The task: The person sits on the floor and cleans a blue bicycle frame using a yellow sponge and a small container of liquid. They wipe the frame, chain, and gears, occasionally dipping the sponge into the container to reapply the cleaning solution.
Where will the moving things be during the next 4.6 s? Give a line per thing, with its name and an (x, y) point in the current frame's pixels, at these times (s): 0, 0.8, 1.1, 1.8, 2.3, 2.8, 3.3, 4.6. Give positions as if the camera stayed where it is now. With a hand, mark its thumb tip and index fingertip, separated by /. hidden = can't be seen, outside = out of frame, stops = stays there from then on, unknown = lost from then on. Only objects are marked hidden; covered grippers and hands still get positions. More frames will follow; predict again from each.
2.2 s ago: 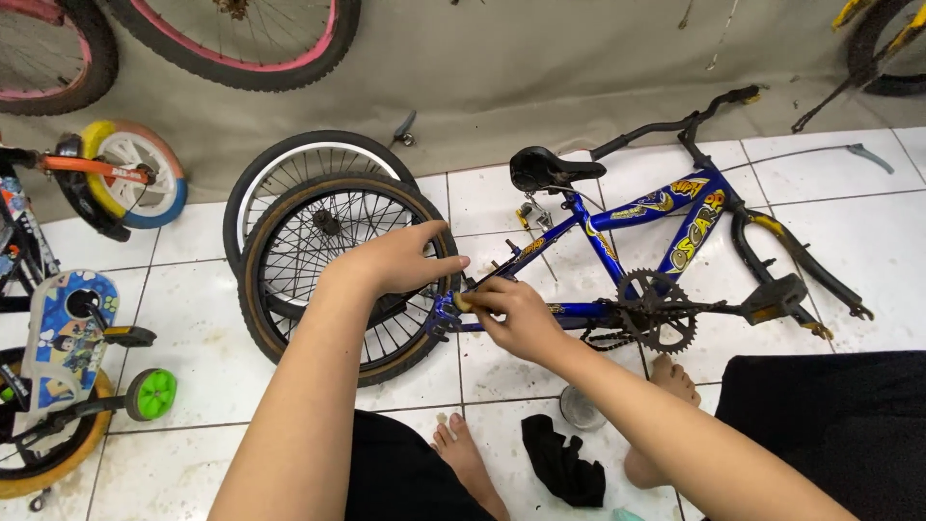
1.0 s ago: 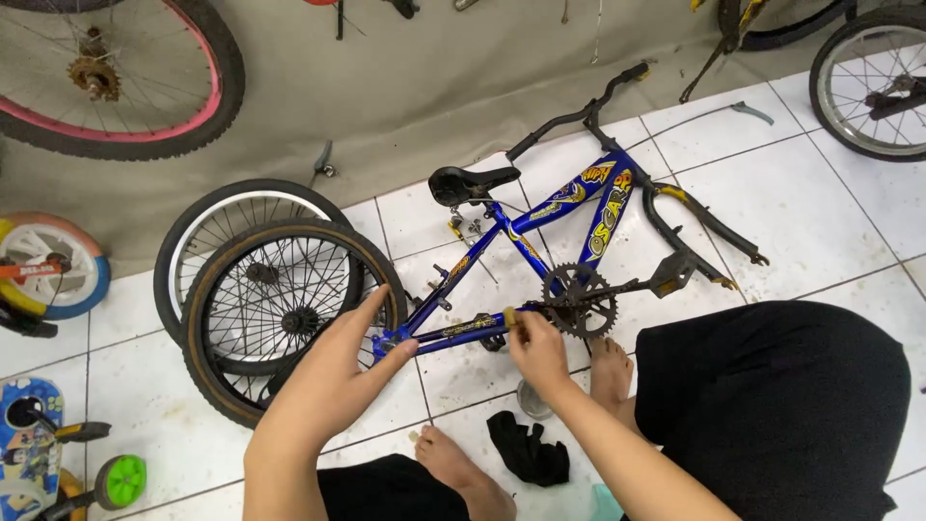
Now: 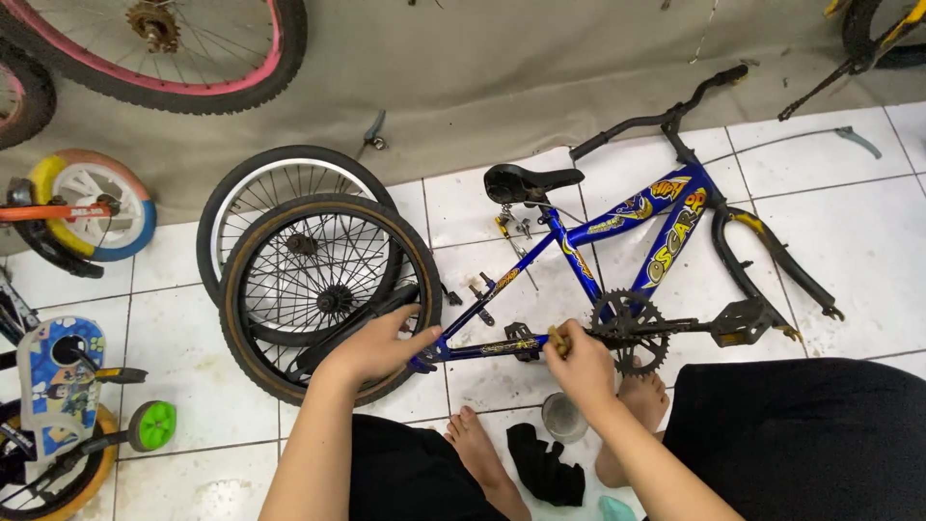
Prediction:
yellow sponge: (557, 340) (451, 332) (503, 287) (554, 249) (542, 249) (541, 241) (541, 234) (593, 274)
blue bicycle frame: (580, 266) (580, 266) (575, 282) (578, 269) (570, 267) (570, 263) (571, 262) (577, 287)
left hand: (439, 326)/(411, 312) (442, 333)/(414, 310) (455, 344)/(430, 317) (482, 334)/(458, 311) (466, 332)/(455, 316) (456, 330)/(461, 320) (457, 329)/(462, 317) (441, 341)/(427, 314)
right hand: (552, 346)/(559, 339) (455, 345)/(450, 341) (515, 293)/(508, 282) (556, 255)/(556, 251) (544, 253)/(542, 249) (544, 245)/(540, 240) (547, 237)/(544, 235) (594, 284)/(597, 280)

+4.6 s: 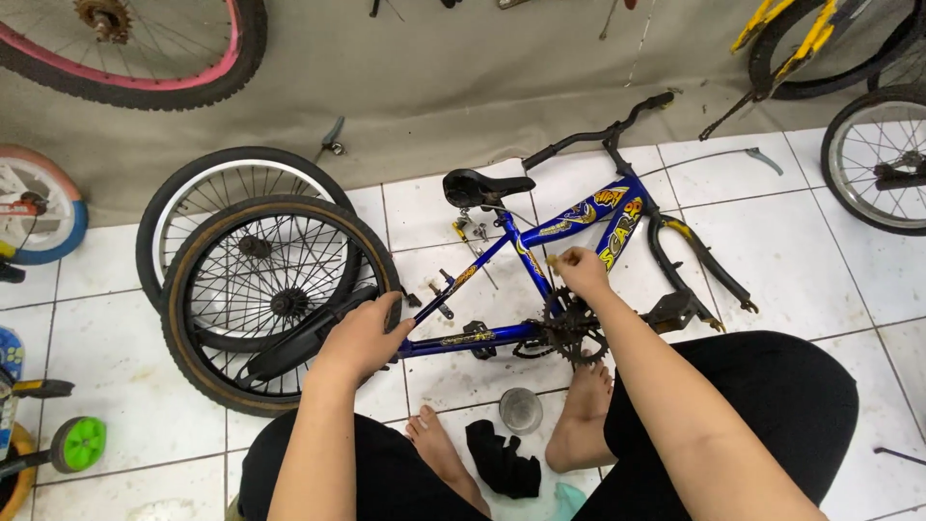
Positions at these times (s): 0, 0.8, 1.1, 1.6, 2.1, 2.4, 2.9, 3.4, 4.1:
yellow sponge: (554, 262) (489, 327) (465, 323) (411, 288) (383, 287) (364, 286) (327, 285) stops
black cloth: (502, 462) (502, 462) (502, 462) (502, 462) (486, 431) (493, 448) (473, 384) (368, 325) (382, 323)
left hand: (409, 321)/(395, 298) (411, 313)/(397, 289) (474, 342)/(459, 303) (422, 282)/(421, 291) (402, 284)/(415, 270) (416, 282)/(414, 289) (353, 247)/(359, 254) (310, 243)/(312, 251) (315, 236)/(316, 246)
right hand: (556, 271)/(558, 268) (490, 338)/(488, 333) (479, 336)/(474, 329) (483, 409)/(487, 413) (505, 456)/(508, 451) (491, 450)/(495, 442) (488, 376)/(487, 364) (402, 348)/(375, 335) (411, 340)/(391, 339)

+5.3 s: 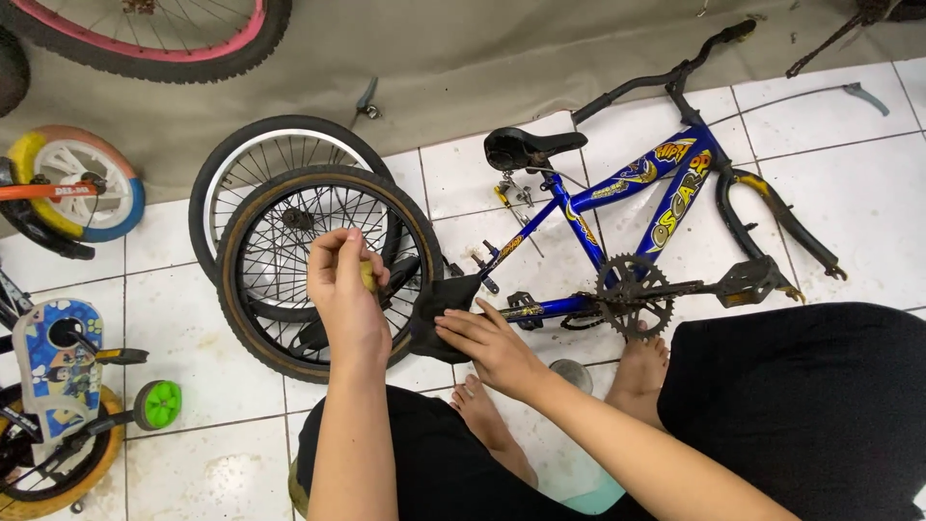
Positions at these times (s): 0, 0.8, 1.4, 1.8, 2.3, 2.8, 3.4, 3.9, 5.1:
black cloth: (441, 316) (523, 310) (557, 300) (512, 323) (533, 313) (537, 316) (477, 327) (446, 297) (486, 268)
left hand: (354, 230)/(354, 236) (359, 234)/(359, 240) (345, 235)/(345, 240) (351, 239)/(348, 238) (357, 230)/(357, 237) (342, 227)/(354, 237) (357, 229)/(368, 239) (377, 234)/(384, 241) (457, 291)/(445, 295)
right hand: (473, 339)/(435, 328) (535, 321)/(525, 301) (539, 327)/(542, 286) (500, 364)/(499, 316) (500, 349)/(512, 304) (525, 331)/(548, 291) (508, 308)/(493, 296) (459, 309)/(427, 304) (487, 252)/(488, 253)

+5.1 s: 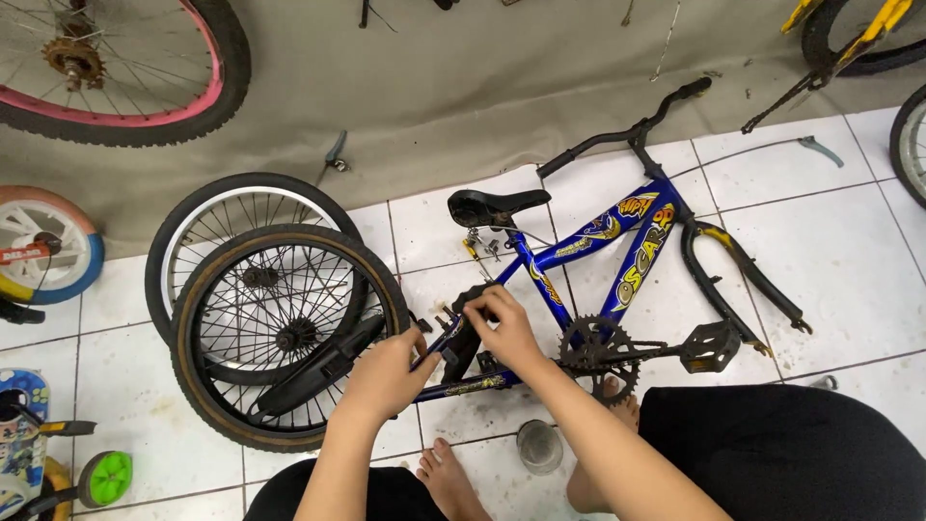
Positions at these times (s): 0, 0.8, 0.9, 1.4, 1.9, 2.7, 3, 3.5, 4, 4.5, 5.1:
black cloth: (464, 330) (528, 266) (528, 263) (534, 288) (540, 271) (541, 273) (543, 272) (538, 279) (541, 277) (563, 306) (517, 278)
blue bicycle frame: (547, 289) (551, 287) (554, 283) (551, 296) (559, 293) (560, 292) (561, 290) (556, 291) (557, 296) (562, 310) (552, 324)
left hand: (433, 358)/(422, 361) (434, 363)/(421, 360) (434, 360)/(424, 364) (440, 360)/(425, 337) (454, 368)/(429, 332) (457, 364)/(434, 335) (460, 364)/(435, 335) (456, 357)/(435, 325) (460, 371)/(435, 336) (455, 378)/(433, 346) (462, 370)/(442, 338)
right hand: (467, 310)/(468, 311) (537, 252)/(535, 240) (537, 255)/(535, 248) (556, 268)/(570, 277) (539, 251)/(542, 249) (529, 250)/(541, 241) (535, 249)/(544, 242) (544, 253)/(535, 239) (544, 279)/(537, 274) (563, 288)/(559, 275) (527, 296)/(517, 268)

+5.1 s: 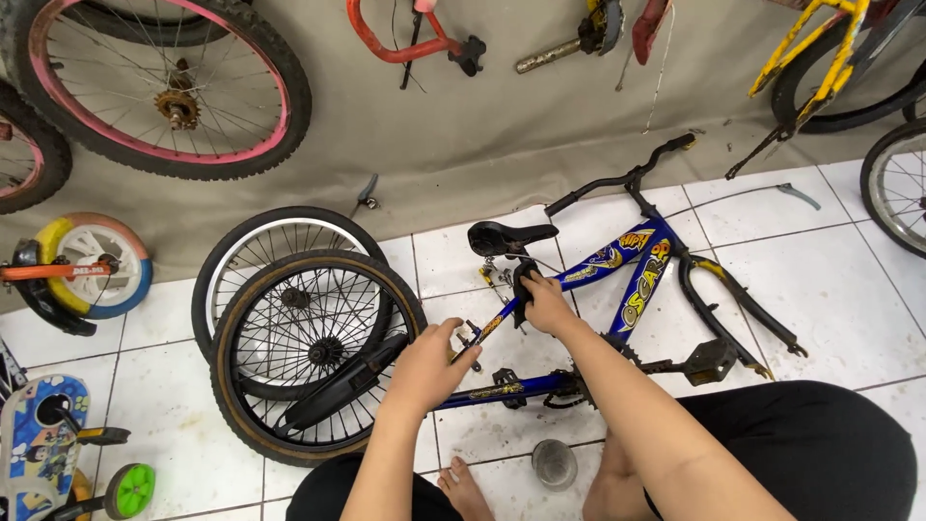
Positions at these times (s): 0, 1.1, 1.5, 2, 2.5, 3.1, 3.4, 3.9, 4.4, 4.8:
yellow sponge: hidden (434, 310) (406, 300) (397, 309) (398, 306) (397, 308) (391, 308) stops
black cloth: (524, 288) (476, 341) (472, 359) (545, 299) (503, 308) (494, 314) (471, 334) (463, 343) (522, 314) (459, 347)
left hand: (477, 349)/(459, 326) (464, 296)/(449, 291) (423, 277)/(426, 279) (415, 283)/(415, 284) (417, 282)/(416, 284) (416, 284)/(416, 284) (411, 284)/(410, 285) stops
right hand: (533, 303)/(523, 279) (482, 339)/(470, 326) (450, 395)/(428, 391) (556, 286)/(555, 278) (503, 327)/(491, 305) (499, 330)/(483, 308) (492, 346)/(461, 333) (474, 362)/(442, 352) (505, 332)/(479, 320) (488, 378)/(450, 355)

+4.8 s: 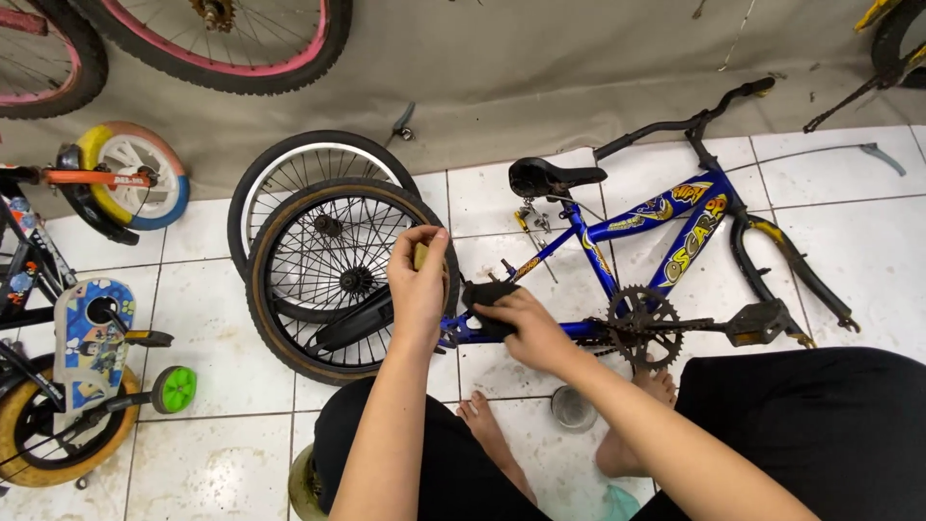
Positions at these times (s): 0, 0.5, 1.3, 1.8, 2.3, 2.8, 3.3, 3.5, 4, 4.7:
yellow sponge: (421, 256) (422, 253) (431, 258) (431, 262) (431, 255) (384, 254) (400, 258) (439, 274) hidden hidden
black cloth: (489, 304) (524, 302) (557, 263) (567, 244) (554, 264) (510, 307) (540, 333) (563, 328) (573, 305) (537, 357)
left hand: (447, 233)/(442, 232) (446, 229)/(442, 230) (454, 232)/(451, 234) (451, 237)/(449, 238) (443, 224)/(439, 226) (400, 225)/(393, 228) (420, 231)/(414, 233) (468, 256)/(456, 247) (474, 339)/(467, 294) (445, 292)/(448, 263)
right hand: (517, 338)/(479, 311) (549, 265)/(514, 285) (550, 282)/(546, 254) (553, 243)/(558, 232) (540, 274)/(534, 272) (455, 343)/(437, 316) (553, 348)/(540, 366) (594, 321)/(578, 335) (599, 278)/(578, 262) (550, 347)/(531, 328)

